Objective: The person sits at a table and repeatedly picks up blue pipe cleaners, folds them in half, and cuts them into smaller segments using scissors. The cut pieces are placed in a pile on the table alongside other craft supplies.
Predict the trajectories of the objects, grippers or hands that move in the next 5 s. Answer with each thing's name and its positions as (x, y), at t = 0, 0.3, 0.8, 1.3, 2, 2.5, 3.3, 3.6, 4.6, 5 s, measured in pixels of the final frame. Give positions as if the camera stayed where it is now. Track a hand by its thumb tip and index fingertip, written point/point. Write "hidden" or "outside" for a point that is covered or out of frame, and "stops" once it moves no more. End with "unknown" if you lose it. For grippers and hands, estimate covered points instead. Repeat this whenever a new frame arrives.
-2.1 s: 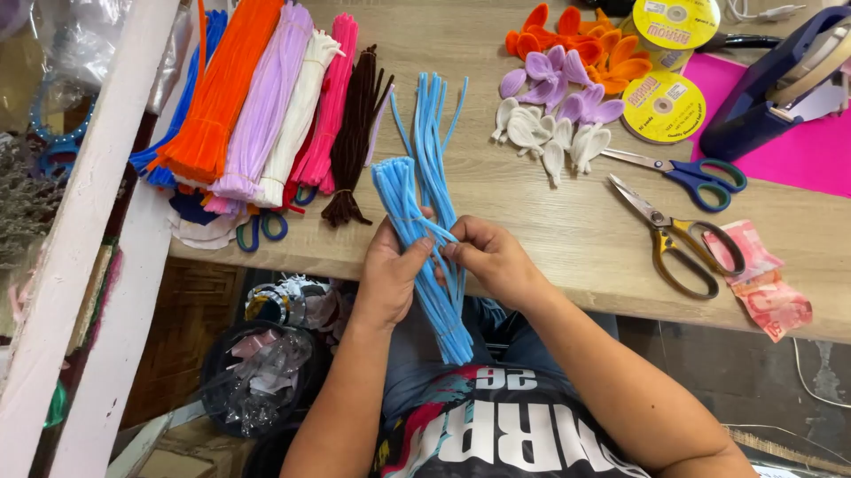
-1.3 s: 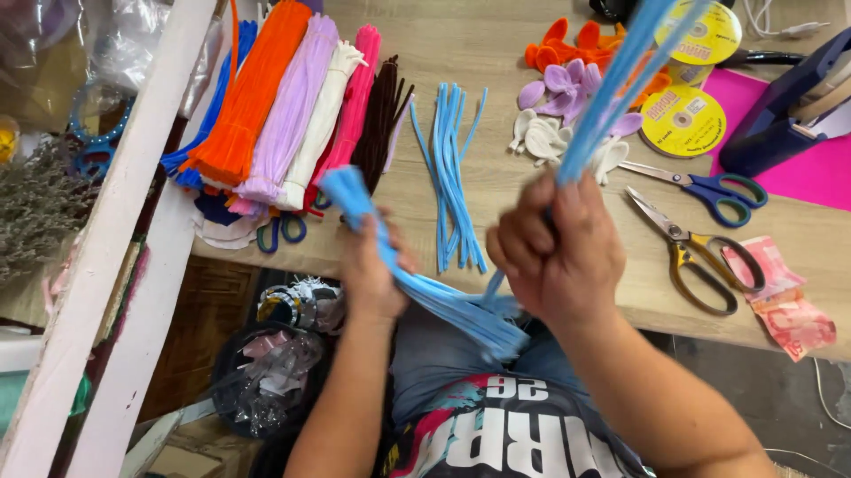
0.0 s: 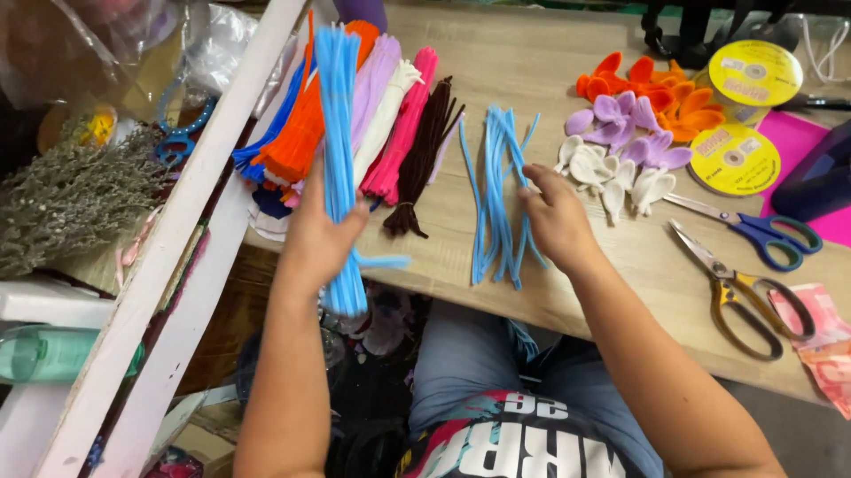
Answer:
thick light blue pipe cleaner bundle: (340, 173) (406, 134) (407, 131) (401, 132) (281, 85) (294, 112) stops
dark brown pipe cleaner bundle: (424, 154) (424, 154) (424, 154) (421, 143) (299, 94) (331, 112) stops
hot pink pipe cleaner bundle: (402, 126) (402, 126) (402, 126) (402, 126) (345, 103) (377, 101) (303, 90) stops
left hand: (361, 197)/(316, 136) (419, 163)/(400, 110) (423, 168)/(397, 153) (407, 167)/(392, 147) (276, 111)/(257, 97) (365, 138)/(333, 102) (417, 175)/(410, 146) (413, 214)/(407, 194) (521, 220)/(508, 225) (525, 223)/(516, 203)
right hand: (524, 190)/(525, 169) (548, 247)/(541, 227) (585, 274)/(575, 265) (584, 276)/(575, 267) (585, 279)/(575, 271) (586, 277)/(578, 268) (593, 275)/(581, 264) (664, 294)/(650, 283) (607, 306)/(606, 296) (531, 254)/(539, 248)

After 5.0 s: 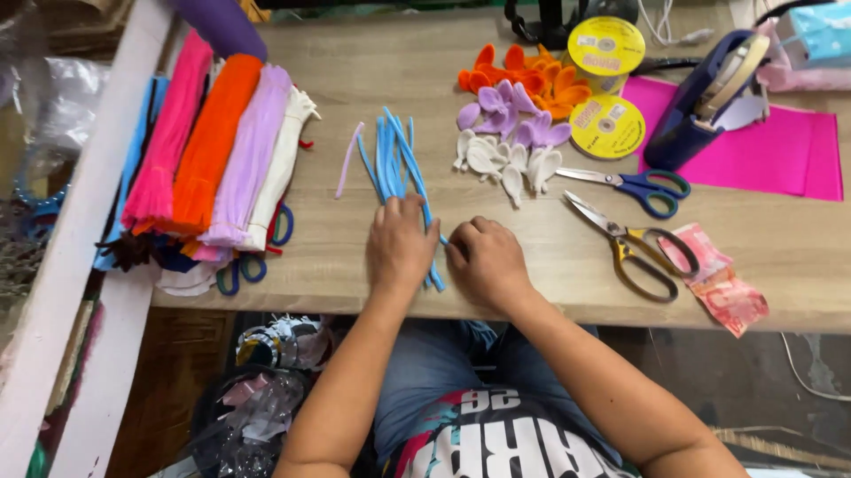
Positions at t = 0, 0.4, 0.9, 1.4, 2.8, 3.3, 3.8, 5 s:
short lilac pipe cleaner: (347, 159) (347, 159) (340, 138) (308, 159) stops
single light blue pipe cleaner: (419, 183) (436, 193) (434, 215) (439, 212) (510, 326) (508, 322) (486, 266) (448, 245)
left hand: (434, 222)/(422, 204) (395, 208)/(397, 185) (338, 173)/(342, 165) (432, 264)/(424, 226) (466, 283)/(465, 268) (482, 279)/(484, 262) (441, 243)/(443, 235) (393, 232)/(394, 232)
right hand: (449, 250)/(456, 242) (486, 255)/(493, 252) (505, 276)/(511, 271) (516, 271)/(514, 261) (535, 271)/(541, 256) (492, 283)/(499, 269) (493, 280)/(495, 261) (506, 263)/(502, 251)

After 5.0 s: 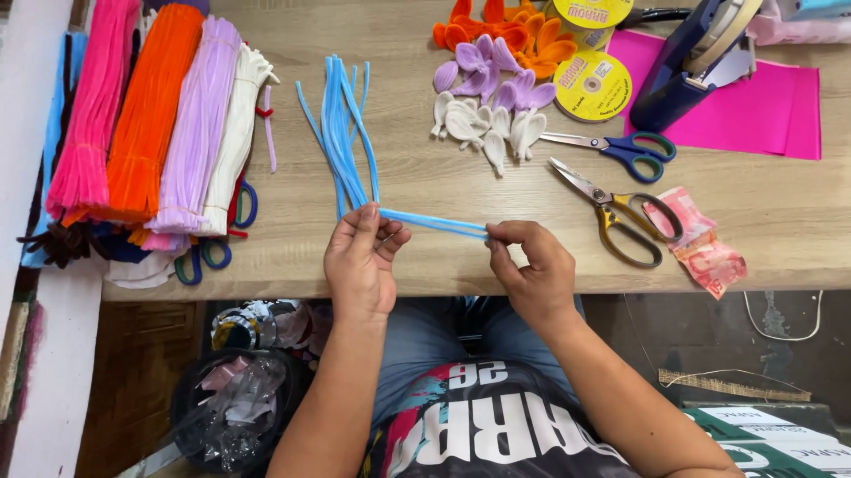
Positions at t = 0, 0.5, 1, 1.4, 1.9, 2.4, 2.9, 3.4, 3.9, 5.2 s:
single light blue pipe cleaner: (433, 223) (448, 252) (441, 271) (433, 253) (430, 245) (453, 250) (393, 166) (395, 121) (397, 131) (397, 131)
yellow-handled scissors: (610, 204) (610, 204) (612, 205) (608, 194) (488, 294) (483, 274) (531, 230) (540, 220) stops
red-pink banknotes: (694, 240) (694, 240) (694, 240) (694, 240) (694, 240) (694, 240) (694, 240) (729, 241) (710, 235) (639, 240)
left hand: (371, 210)/(373, 210) (390, 226)/(373, 202) (451, 241)/(468, 258) (416, 221)/(442, 244) (418, 220)/(443, 241) (452, 239)/(470, 266) (398, 153)/(402, 143) (417, 145)/(393, 100) (645, 235)/(633, 205) (585, 259)/(562, 214)
right hand: (494, 239)/(491, 227) (504, 245)/(498, 239) (625, 229)/(638, 206) (619, 222)/(623, 210) (507, 318)/(483, 320) (499, 289)/(475, 303) (541, 261)/(554, 233) (707, 250)/(735, 228) (682, 257)/(708, 250) (609, 218)/(611, 224)

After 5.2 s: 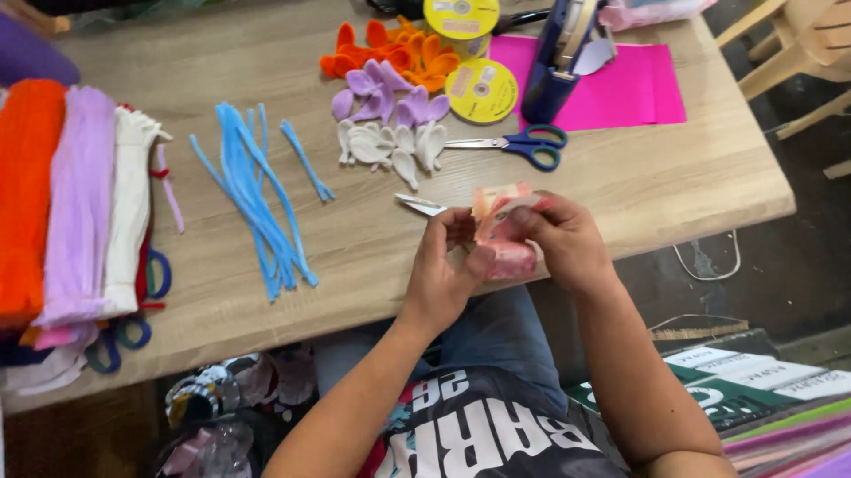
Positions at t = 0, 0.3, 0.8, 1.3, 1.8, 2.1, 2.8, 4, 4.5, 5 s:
red-pink banknotes: (504, 231) (442, 248) (409, 274) (294, 368) (188, 426) outside outside hidden hidden hidden
left hand: (494, 252)/(468, 213) (453, 266)/(443, 248) (415, 267)/(420, 269) (352, 333)/(353, 317) (283, 389)/(246, 349) (213, 414)/(192, 389) outside outside outside outside
right hand: (511, 208)/(515, 213) (462, 220)/(464, 226) (446, 262)/(444, 264) (367, 308)/(323, 325) (271, 339)/(263, 331) (235, 445)/(202, 427) (365, 386)/(357, 383) (416, 338)/(410, 335) stops

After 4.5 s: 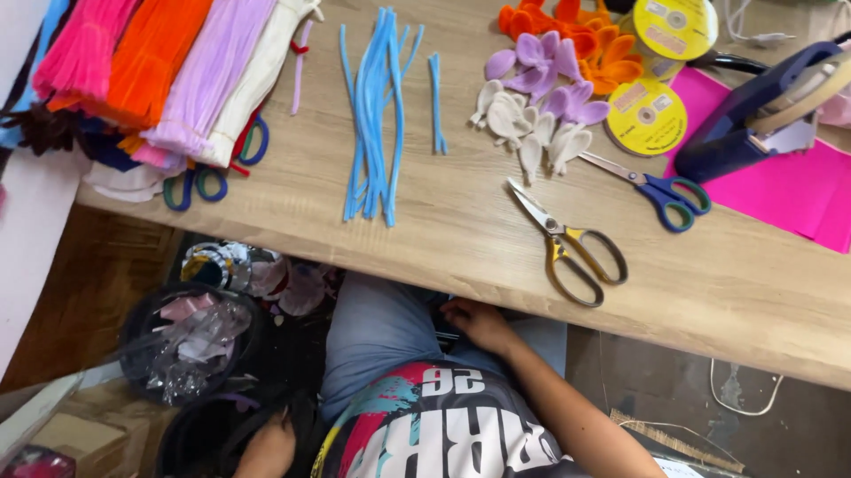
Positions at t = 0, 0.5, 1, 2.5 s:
left hand: (290, 415)/(286, 410) (278, 469)/(275, 450) (265, 434)/(271, 418) (308, 404)/(311, 390)

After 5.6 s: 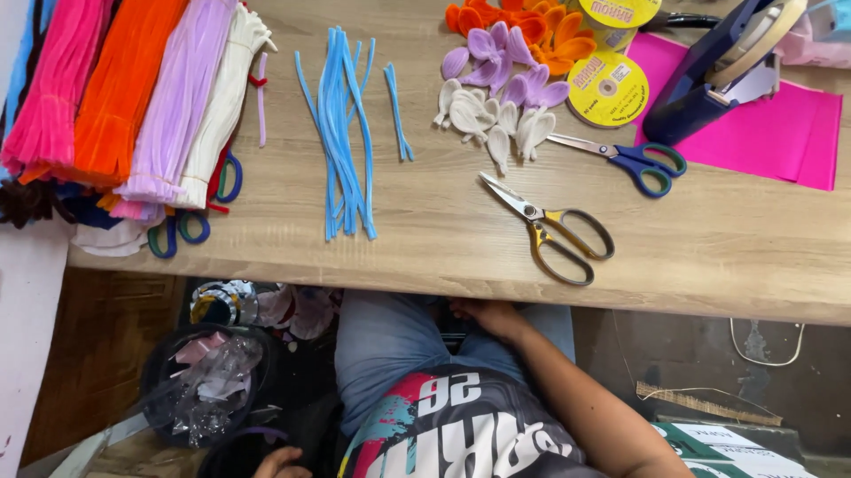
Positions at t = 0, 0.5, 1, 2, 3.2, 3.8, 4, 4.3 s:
single light blue pipe cleaner: hidden hidden hidden (367, 146) (357, 141) (381, 130) stops
right hand: (454, 301)/(450, 298) (454, 297)/(451, 299) (455, 301)/(451, 295) (453, 333)/(444, 326) (369, 173)/(366, 176) (395, 163)/(391, 170) (397, 161)/(389, 168) (405, 163)/(397, 170)

